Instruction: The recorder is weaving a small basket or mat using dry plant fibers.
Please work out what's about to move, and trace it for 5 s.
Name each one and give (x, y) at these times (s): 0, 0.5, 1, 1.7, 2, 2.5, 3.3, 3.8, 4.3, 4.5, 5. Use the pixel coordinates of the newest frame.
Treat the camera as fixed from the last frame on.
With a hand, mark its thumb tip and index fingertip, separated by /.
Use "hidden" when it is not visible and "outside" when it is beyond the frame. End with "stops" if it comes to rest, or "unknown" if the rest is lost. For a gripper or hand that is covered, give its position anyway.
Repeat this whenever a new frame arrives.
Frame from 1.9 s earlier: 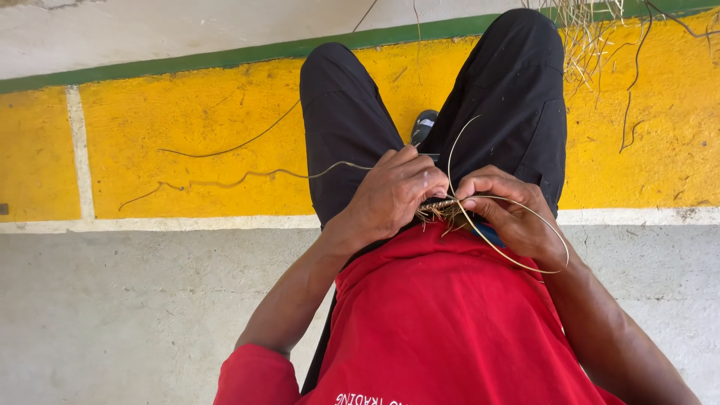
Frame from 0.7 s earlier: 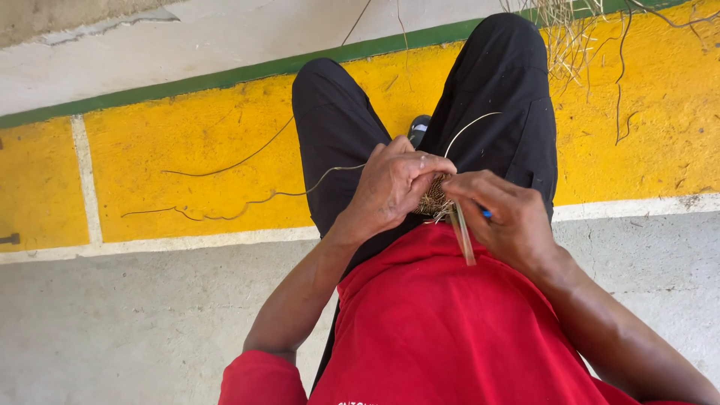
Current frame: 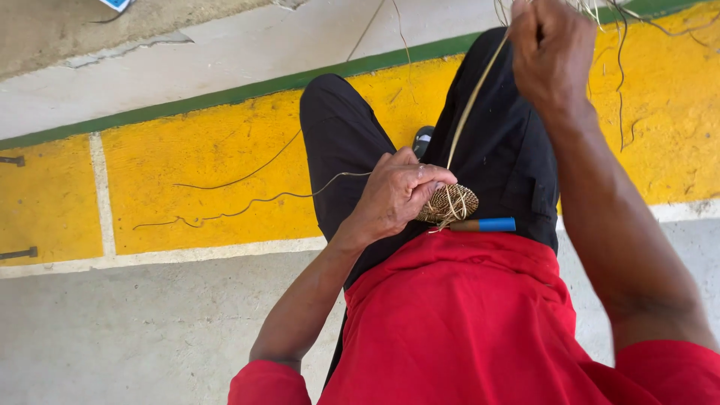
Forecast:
pale weaving fiber strand: (468, 107) (464, 133) (466, 117) (470, 90) (475, 89) (500, 94) (491, 277) (447, 150) (455, 140) (493, 129) (450, 142)
left hand: (441, 186)/(452, 181) (445, 182)/(456, 175) (441, 171)/(442, 167) (434, 172)/(441, 165) (434, 172)/(442, 166) (432, 178)/(443, 168) (443, 196)/(456, 187) (438, 198)/(452, 189) (440, 192)/(453, 185) (440, 195)/(451, 185) (440, 186)/(451, 178)
right hand: (517, 27)/(514, 53) (475, 90)/(492, 114) unknown

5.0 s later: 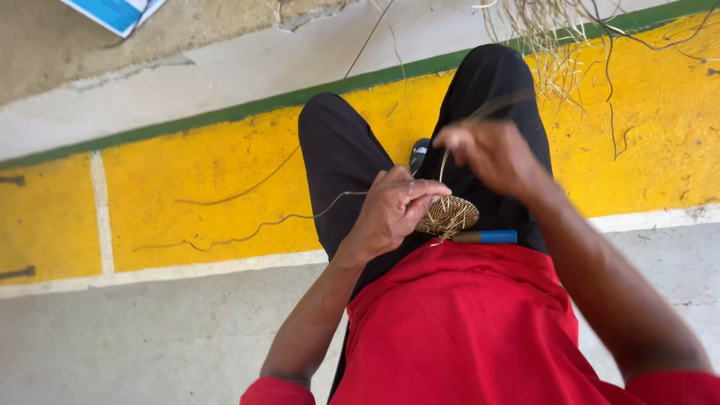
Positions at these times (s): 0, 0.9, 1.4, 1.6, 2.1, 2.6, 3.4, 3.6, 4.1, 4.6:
round woven fiber mat: (447, 214) (452, 216) (446, 212) (446, 213) (439, 214) (439, 217) (457, 232) (454, 237) (452, 240) (422, 235)
pale weaving fiber strand: (447, 158) (504, 133) (490, 77) (489, 77) (496, 120) (509, 141) (506, 289) (505, 313) (481, 267) (447, 267)
left hand: (438, 201)/(449, 193) (442, 193)/(446, 190) (436, 193)/(443, 184) (436, 193)/(442, 183) (434, 193)/(443, 181) (432, 197)/(446, 185) (446, 228)/(450, 211) (448, 239)/(439, 228) (439, 249)/(437, 236) (431, 257)/(424, 246)
right hand: (455, 133)/(454, 137) (598, 63)/(577, 78) (472, 197)/(475, 187) (465, 195)/(467, 187) (448, 201)/(449, 192) (448, 204)/(450, 197) (458, 202)/(450, 194) (452, 234)/(441, 226) (473, 164)/(473, 160) (451, 250)/(459, 239)

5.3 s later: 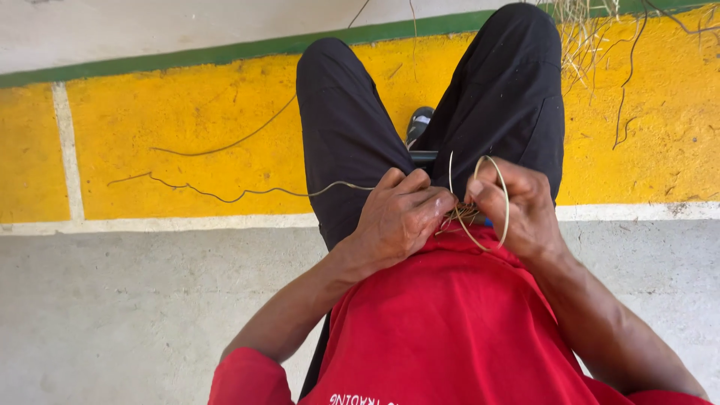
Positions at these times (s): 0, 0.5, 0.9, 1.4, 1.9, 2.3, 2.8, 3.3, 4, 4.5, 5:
round woven fiber mat: (459, 211) (458, 204) (458, 208) (462, 202) (457, 198) (453, 207) (442, 213) (439, 210) (461, 201) (461, 191) (456, 183)
pale weaving fiber strand: (504, 202) (490, 218) (456, 136) (460, 109) (426, 112) (474, 135) (489, 265) (522, 252) (496, 158) (478, 104) (520, 103)
left hand: (447, 212)/(452, 203) (443, 195)/(464, 181) (447, 192)/(460, 182) (449, 195)/(463, 184) (438, 188)/(452, 159) (437, 211)/(445, 188) (434, 232)/(435, 219) (441, 234)/(426, 224) (448, 210)/(442, 194) (449, 172)/(449, 167) (451, 155)/(462, 147)
right hand: (474, 185)/(477, 201) (460, 166)/(458, 172) (485, 84)/(477, 96) outside/(501, 12) (484, 117)/(482, 128) (469, 212)/(464, 197) (470, 232)/(475, 214) (469, 229)/(462, 216) (467, 206)/(469, 189) (460, 133)/(457, 138) (676, 114)/(693, 71)

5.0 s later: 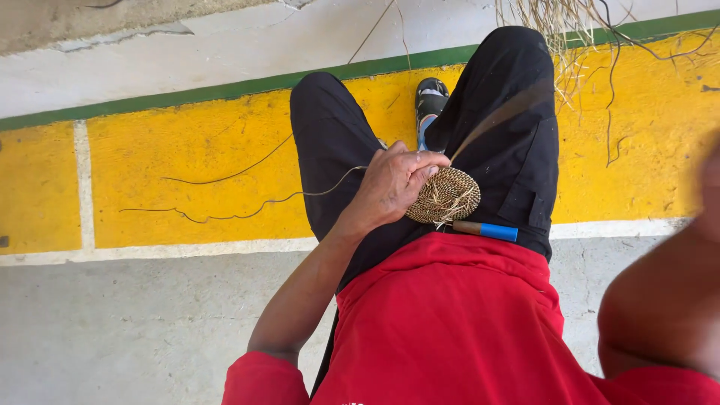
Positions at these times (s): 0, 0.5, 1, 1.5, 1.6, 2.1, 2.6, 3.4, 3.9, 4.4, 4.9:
round woven fiber mat: (443, 196) (442, 204) (428, 197) (433, 188) (434, 189) (451, 198) (445, 194) (439, 199) (421, 189) (438, 190) (442, 190)
blue-handled awl: (484, 230) (468, 231) (505, 228) (455, 214) (456, 214) (471, 233) (469, 223) (462, 209) (470, 200) (470, 212) (478, 213)
pale weaving fiber strand: (495, 118) (468, 176) (487, 124) (500, 139) (502, 144) (507, 180) (504, 156) (507, 146) (553, 121) (558, 133) (564, 140)
left hand: (437, 169)/(447, 162) (433, 193)/(426, 189) (418, 190)/(407, 185) (427, 195)/(417, 186) (428, 197)/(418, 188) (440, 218)/(437, 211) (433, 205)/(421, 201) (434, 204)/(422, 192) (420, 191)/(402, 169) (441, 193)/(435, 183) (447, 199)/(442, 190)
right hand: (631, 124)/(641, 86) (466, 243)/(469, 224) (495, 229)/(494, 202) (451, 219)/(444, 197) (454, 221)/(446, 197) (462, 241)/(459, 212) (457, 231)/(446, 199) (455, 219)/(444, 195) (470, 204)/(460, 183) (466, 221)/(456, 188) (476, 222)/(463, 190)

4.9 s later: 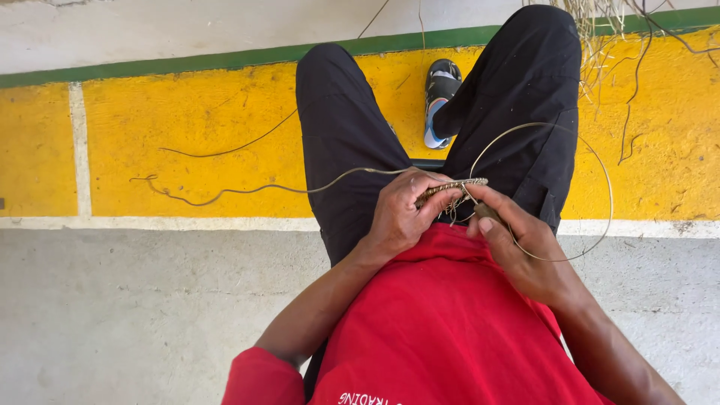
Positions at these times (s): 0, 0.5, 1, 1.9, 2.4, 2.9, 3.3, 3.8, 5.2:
round woven fiber mat: (451, 188) (453, 196) (453, 201) (453, 190) (455, 190) (459, 200) (463, 198) (465, 201) (471, 199)
blue-handled awl: (487, 215) (486, 222) (488, 229) (480, 223) (484, 219) (484, 225) (487, 230) (494, 235) (497, 230)
pale weaving fiber strand: (585, 143) (581, 132) (592, 153) (561, 130) (572, 126) (609, 142) (614, 144) (617, 148) (619, 151)
left hand: (455, 197)/(450, 188) (457, 204)/(456, 193) (456, 209)/(454, 197) (453, 200)/(455, 181) (456, 203)/(459, 181) (460, 212)/(466, 190) (461, 210)/(468, 187) (463, 213)/(470, 189) (467, 211)/(472, 187)
right hand: (484, 224)/(473, 189) (484, 224)/(469, 194) (477, 233)/(470, 200) (474, 232)/(466, 195) (477, 231)/(469, 196) (476, 232)/(470, 202) (477, 240)/(473, 204) (478, 239)/(475, 205) (487, 236)/(482, 200)

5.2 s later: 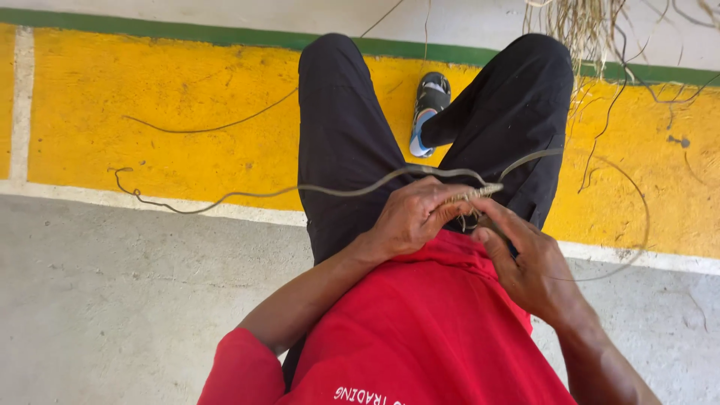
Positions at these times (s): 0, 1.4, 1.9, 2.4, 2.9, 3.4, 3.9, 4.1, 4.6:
round woven fiber mat: (468, 197) (455, 179) (417, 127) (426, 147) (417, 179) (431, 181) (429, 186) (427, 195) (421, 203)
blue-handled awl: (493, 228) (492, 227) (467, 229) (484, 235) hidden hidden hidden hidden hidden
pale weaving fiber strand: (613, 165) (595, 147) (478, 17) (535, 136) (528, 204) (534, 233) (529, 221) (552, 200) (534, 206)
left hand: (463, 207)/(469, 185) (452, 189)/(454, 173) (384, 104)/(395, 112) (398, 148)/(409, 139) (391, 195)/(384, 174) (421, 203)/(415, 187) (421, 192)/(400, 188) (420, 186)/(398, 184) (419, 199)/(401, 191)
right hand: (480, 234)/(477, 199) (475, 229)/(472, 189) (475, 232)/(479, 229) (484, 187)/(490, 180) (447, 190)/(452, 180) (447, 204)/(451, 192) (451, 199)/(455, 189) (447, 201)/(451, 191) (439, 210)/(441, 202)

